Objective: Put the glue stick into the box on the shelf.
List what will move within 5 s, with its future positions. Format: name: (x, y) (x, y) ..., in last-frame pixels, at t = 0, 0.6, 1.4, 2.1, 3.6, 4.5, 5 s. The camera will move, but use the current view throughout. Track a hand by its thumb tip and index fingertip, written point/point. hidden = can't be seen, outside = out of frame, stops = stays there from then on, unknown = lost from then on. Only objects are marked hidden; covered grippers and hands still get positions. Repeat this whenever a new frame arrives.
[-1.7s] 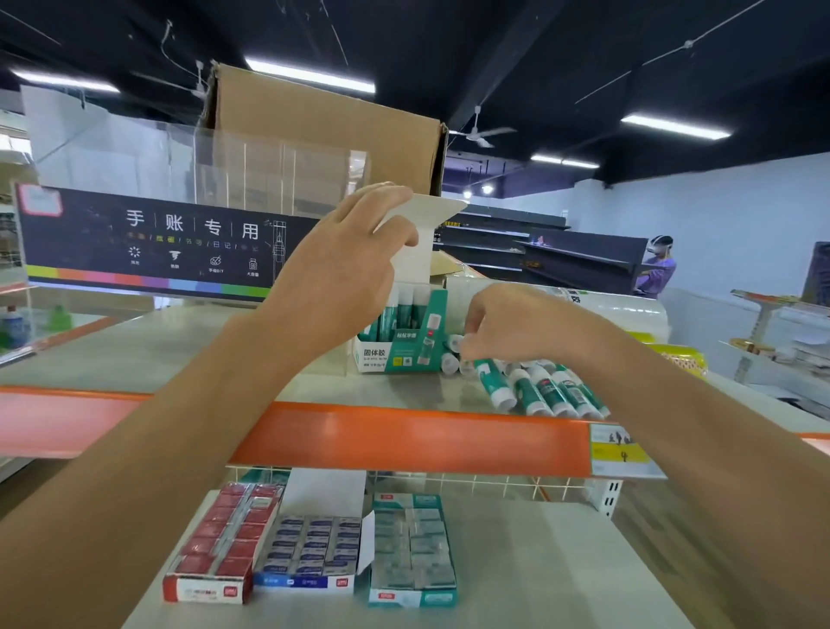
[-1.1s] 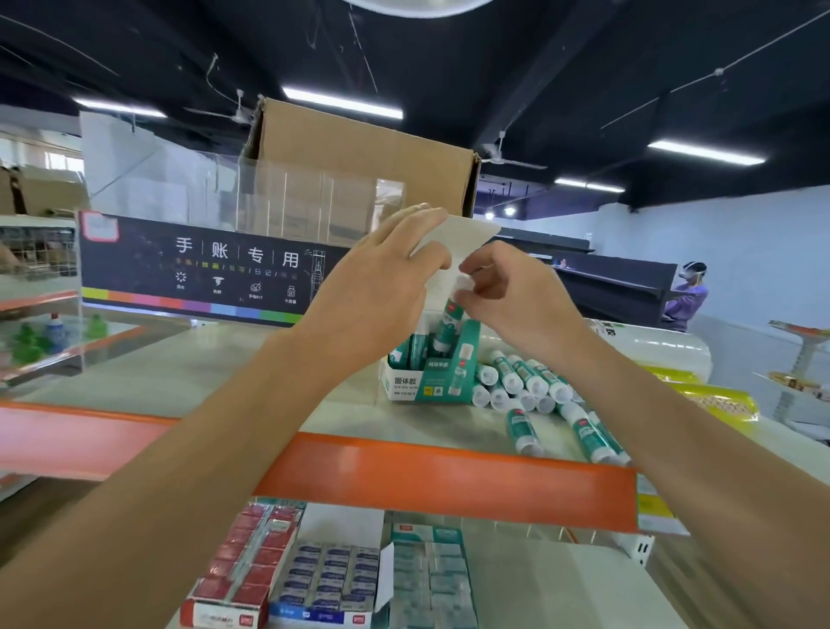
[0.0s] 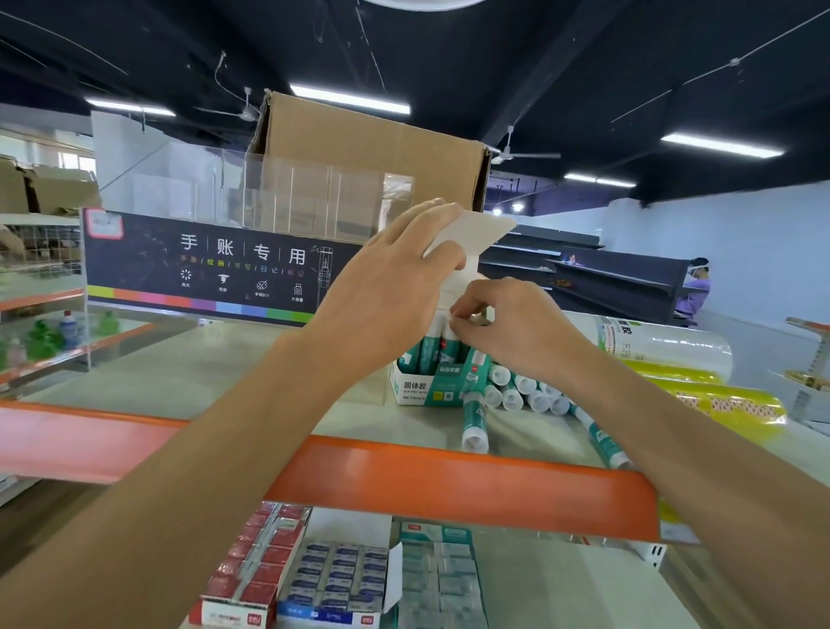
green and white glue stick: (475, 423) (475, 423) (493, 381) (475, 311) (473, 347) hidden hidden
green and white glue stick: (603, 441) (603, 441) (603, 441) (603, 441) (603, 441) (602, 437) (493, 324)
left hand: (415, 276)/(441, 270) (418, 281)/(445, 275) (414, 286)/(443, 276) (415, 283)/(441, 275) (428, 285)/(452, 272) (498, 300)/(457, 286) (488, 265)/(452, 272)
right hand: (454, 315)/(454, 315) (481, 333)/(493, 343) (475, 345)/(480, 337) (479, 298)/(481, 276) (548, 384)/(567, 385) (542, 402)/(550, 391) (494, 277)/(495, 275)

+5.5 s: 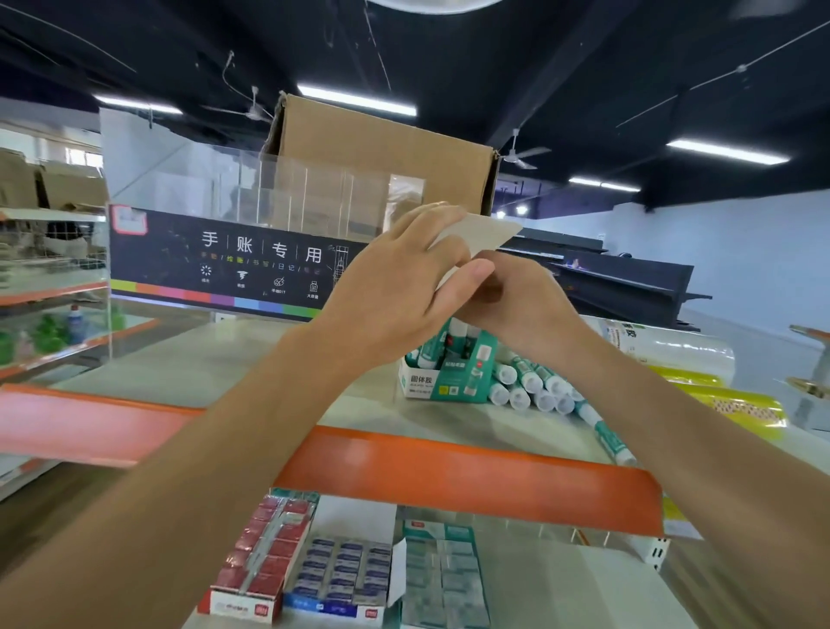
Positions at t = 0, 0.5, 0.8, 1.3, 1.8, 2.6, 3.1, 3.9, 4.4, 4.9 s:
yellow and green glue stick box: (447, 361) (445, 364) (444, 364) (447, 362) (458, 365) (457, 364) (453, 364) (447, 371) (447, 372) (466, 372)
green and white glue stick: (607, 437) (607, 437) (607, 437) (607, 437) (607, 437) (562, 402) (464, 331) (443, 352) (443, 357) hidden
left hand: (480, 252)/(456, 274) (477, 244)/(458, 266) (476, 244)/(454, 265) (475, 255)/(456, 272) (499, 272)/(469, 285) (480, 270)/(461, 281) (473, 262)/(458, 276) (472, 263)/(454, 279) (480, 268)/(459, 286) (500, 295)/(475, 292)
right hand: (444, 301)/(461, 296) (426, 311)/(444, 318) (423, 316)/(433, 324) (472, 305)/(453, 301) (562, 408)/(579, 405) (531, 371)/(526, 364) (466, 302)/(476, 281) (440, 322)/(456, 310) (454, 325)/(452, 326) (526, 335)/(529, 337)

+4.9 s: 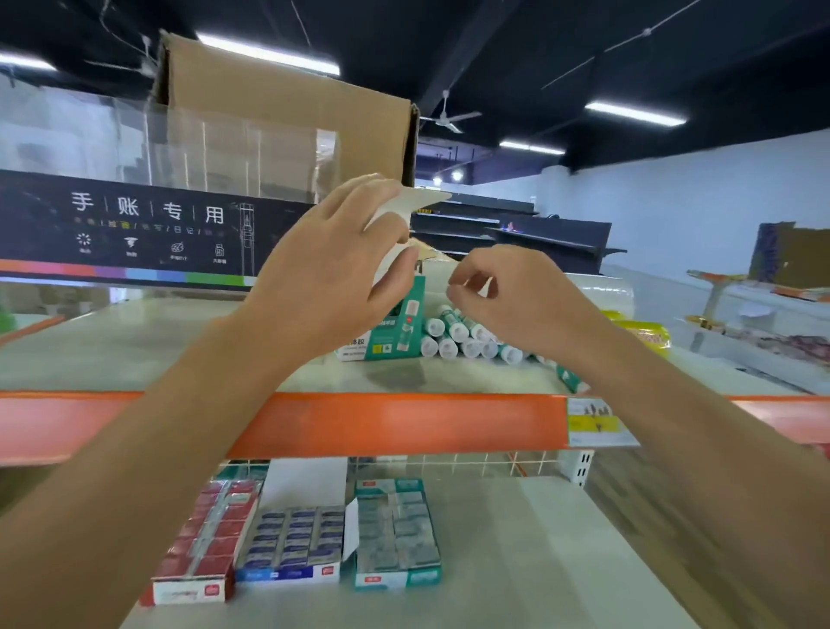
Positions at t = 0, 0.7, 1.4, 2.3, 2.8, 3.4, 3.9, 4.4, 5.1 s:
green and white glue stick: (569, 376) (569, 376) (535, 368) (390, 285) (388, 303) (387, 308) hidden hidden hidden
green and white glue stick: (596, 375) (596, 375) (596, 375) (596, 375) (596, 375) (596, 375) (596, 375) (600, 380) (432, 266)
left hand: (411, 243)/(390, 244) (414, 269)/(398, 261) (412, 267)/(397, 261) (385, 231)/(376, 233) (384, 231)/(377, 235) (391, 234)/(381, 240) (401, 253)/(393, 253) (407, 257)/(399, 250) (386, 233)/(377, 234)
right hand: (445, 284)/(449, 287) (524, 357)/(543, 351) (516, 353)/(529, 352) (388, 264)/(400, 240) (380, 284)/(395, 271) (389, 285)/(386, 276) (484, 314)/(495, 311) (568, 368)/(582, 362) (429, 241)/(438, 224)

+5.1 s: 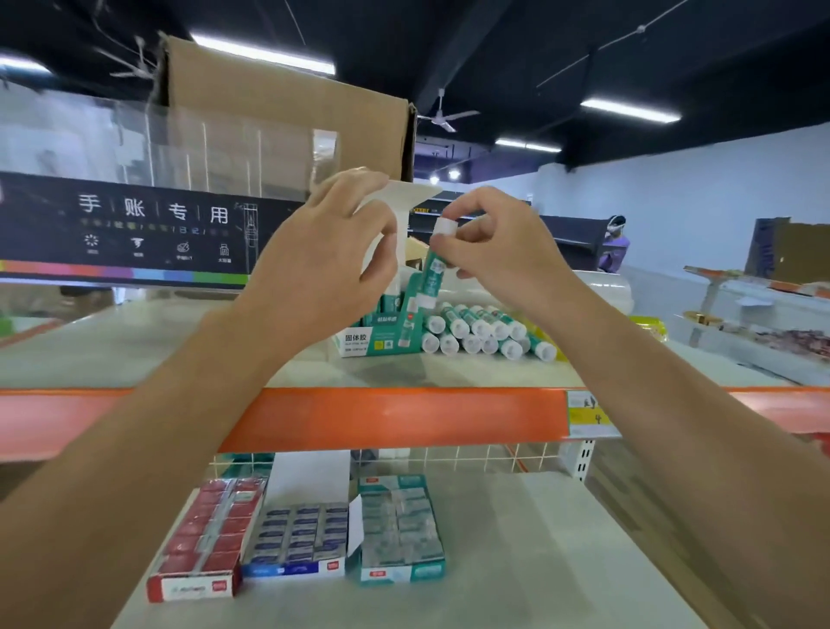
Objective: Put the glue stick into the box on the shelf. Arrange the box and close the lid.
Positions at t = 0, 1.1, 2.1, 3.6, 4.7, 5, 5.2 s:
yellow and green glue stick box: (384, 319) (380, 311) (388, 307) (398, 304) stops
yellow and green glue stick box: hidden hidden hidden hidden (393, 230) (405, 208) (407, 199)
green and white glue stick: (434, 263) (402, 288) (406, 286) hidden hidden hidden hidden
left hand: (389, 232)/(379, 233) (386, 228)/(379, 235) (386, 230)/(391, 224) (322, 319)/(369, 293) (381, 260)/(401, 239) (368, 276)/(392, 245) (382, 277)/(410, 244)
right hand: (430, 240)/(440, 223) (453, 258)/(405, 268) (433, 207)/(414, 222) (383, 267)/(384, 255) (399, 236)/(407, 203) (413, 210)/(426, 178) (417, 198)/(428, 166)

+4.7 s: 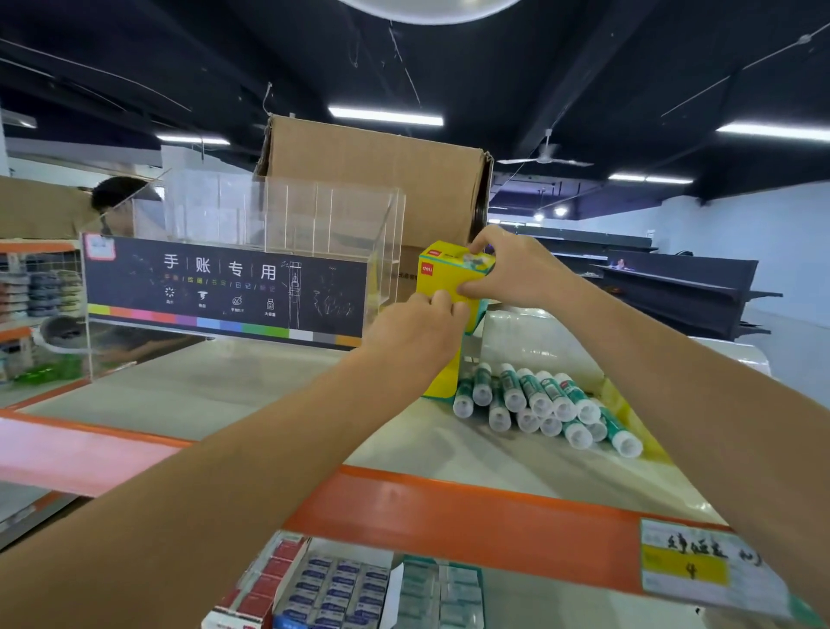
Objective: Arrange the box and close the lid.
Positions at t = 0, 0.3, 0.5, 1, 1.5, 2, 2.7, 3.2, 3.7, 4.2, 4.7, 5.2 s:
yellow and green glue stick box: (453, 281) (465, 259) (462, 252) (441, 341) (433, 382) (430, 375) (411, 379) (407, 377) stops
green and white glue stick: (482, 384) (482, 384) (482, 384) (482, 384) (482, 384) (482, 384) (482, 384) (482, 384) (485, 392) (487, 392) (493, 316) (407, 309)
left hand: (428, 317)/(454, 294) (415, 332)/(445, 300) (426, 336)/(459, 302) (405, 306)/(414, 289) (422, 425)/(417, 348) (410, 391)/(424, 319) (406, 274)/(404, 269) (414, 252)/(395, 258) (417, 248)/(396, 254) (417, 248)/(395, 257) (411, 225)/(402, 225) (403, 205)/(393, 209)
right hand: (457, 289)/(471, 254) (472, 263)/(491, 228) (471, 252)/(488, 217) (445, 329)/(446, 287) (426, 356)/(435, 335) (456, 332)/(441, 314) (469, 361)/(477, 361) (467, 358)/(483, 371) (473, 383)/(470, 363) (469, 371)/(464, 357) (496, 293)/(482, 271) (422, 300)/(421, 277)

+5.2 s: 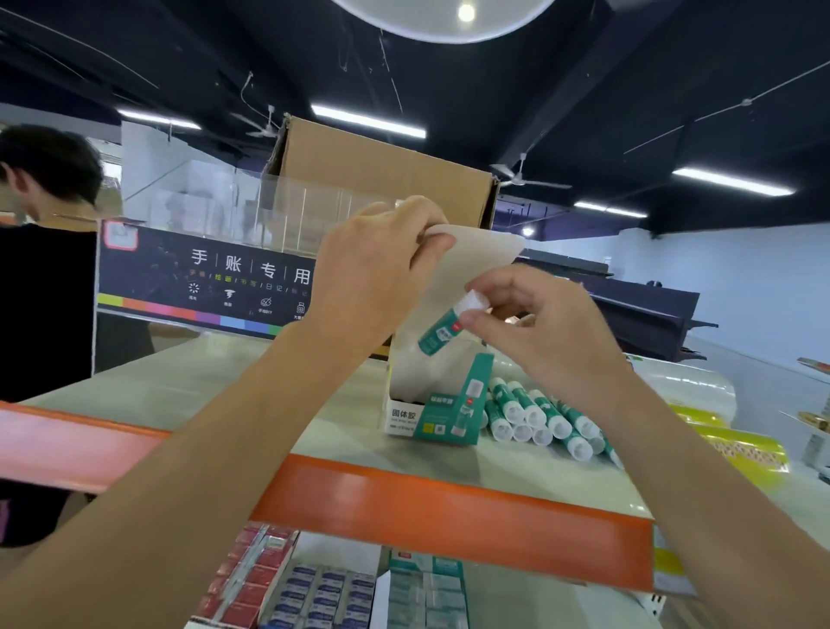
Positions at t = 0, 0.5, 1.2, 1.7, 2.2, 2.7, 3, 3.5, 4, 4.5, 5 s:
green and white glue stick: (451, 324) (404, 373) stops
green and white glue stick: hidden hidden hidden (510, 404) (510, 404) (512, 396) (512, 347) (441, 348) (424, 372) stops
left hand: (452, 226)/(437, 228) (447, 228)/(433, 235) (449, 235)/(435, 244) (455, 238)/(438, 246) (454, 248)/(437, 255) (455, 252)/(438, 259) (460, 245)/(442, 252) (453, 235)/(438, 244) (456, 234)/(441, 240) (458, 234)/(441, 240) (452, 240)/(436, 246)
right hand: (460, 316)/(460, 294) (405, 358)/(418, 346) (404, 337)/(411, 353) (491, 360)/(488, 365) (480, 386)/(493, 387) (489, 366)/(482, 359) (503, 322)/(504, 310) (444, 331)/(459, 307) (424, 353)/(438, 341) (429, 345)/(439, 350) (463, 326)/(457, 326)

